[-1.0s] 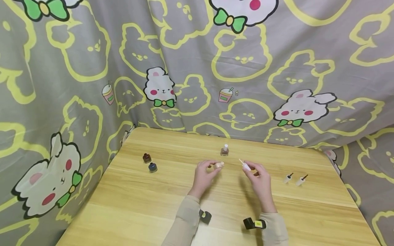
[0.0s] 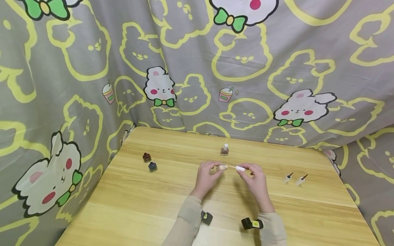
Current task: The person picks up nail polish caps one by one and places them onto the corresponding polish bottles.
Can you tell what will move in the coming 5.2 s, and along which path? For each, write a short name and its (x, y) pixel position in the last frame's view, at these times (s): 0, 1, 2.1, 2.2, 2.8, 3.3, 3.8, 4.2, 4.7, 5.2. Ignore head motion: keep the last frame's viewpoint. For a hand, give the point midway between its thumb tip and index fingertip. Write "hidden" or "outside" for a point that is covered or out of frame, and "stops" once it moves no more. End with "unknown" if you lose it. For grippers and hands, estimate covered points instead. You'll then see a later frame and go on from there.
pale beige nail polish bottle: (222, 167) (225, 171) (226, 170) stops
left hand: (224, 169) (227, 172) (229, 172) (228, 171) (229, 171) stops

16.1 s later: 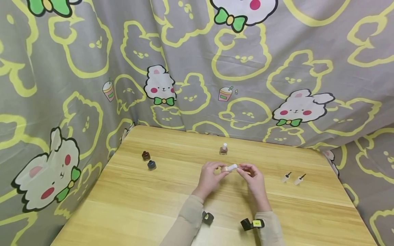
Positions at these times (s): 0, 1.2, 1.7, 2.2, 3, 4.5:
pale beige nail polish bottle: (226, 169) (211, 153) (209, 150) stops
white cap with pale brush: (233, 167) (217, 150) (214, 146) (213, 144) (214, 146) (211, 143)
left hand: (229, 171) (214, 154) (211, 150) (211, 148) (212, 149) (204, 147)
right hand: (241, 168) (263, 169) (272, 176) (282, 179) (290, 181) (309, 187)

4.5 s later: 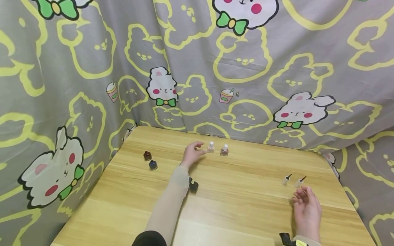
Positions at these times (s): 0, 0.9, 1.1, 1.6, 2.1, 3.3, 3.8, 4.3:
left hand: (205, 148) (188, 158) (182, 159) (157, 157) (138, 161) (136, 166) (144, 165) (151, 164)
right hand: (309, 189) (300, 188) (299, 188) (299, 186) (296, 184) (288, 180) stops

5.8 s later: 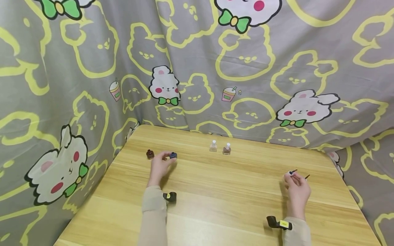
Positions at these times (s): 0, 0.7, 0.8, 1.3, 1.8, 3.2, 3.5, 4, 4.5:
dark blue nail polish bottle: (173, 156) (193, 154) (196, 155) (206, 159) (215, 162) (225, 166) (225, 167) stops
white cap with dark blue brush: (290, 174) (281, 168) (280, 167) (269, 162) (257, 163) (247, 169) stops
left hand: (174, 157) (195, 155) (197, 156) (208, 160) (218, 163) (228, 167) (229, 168) (229, 169) (231, 171)
right hand: (291, 174) (282, 168) (280, 167) (269, 163) (257, 163) (245, 170) (244, 170) stops

